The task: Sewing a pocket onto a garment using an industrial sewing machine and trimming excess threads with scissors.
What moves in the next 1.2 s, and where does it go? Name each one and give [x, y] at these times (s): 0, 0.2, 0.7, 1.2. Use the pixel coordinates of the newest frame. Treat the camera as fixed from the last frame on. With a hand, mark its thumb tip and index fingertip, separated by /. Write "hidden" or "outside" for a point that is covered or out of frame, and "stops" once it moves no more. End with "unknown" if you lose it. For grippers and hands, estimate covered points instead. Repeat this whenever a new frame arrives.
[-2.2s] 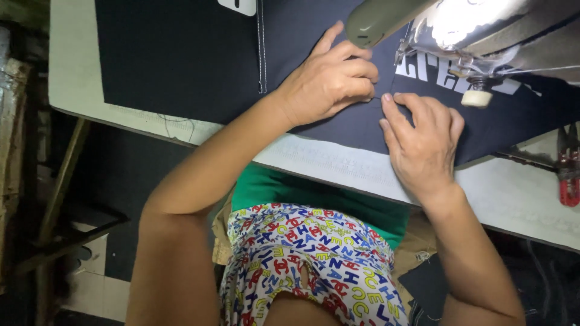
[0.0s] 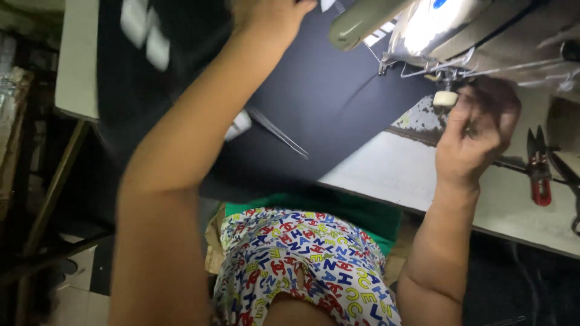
dark navy garment with stitched pockets: hidden [265, 101] [264, 99] [276, 118]
right hand: [470, 98]/[461, 92] [428, 120]/[424, 111] [354, 139]/[380, 129] [368, 141]/[380, 132]

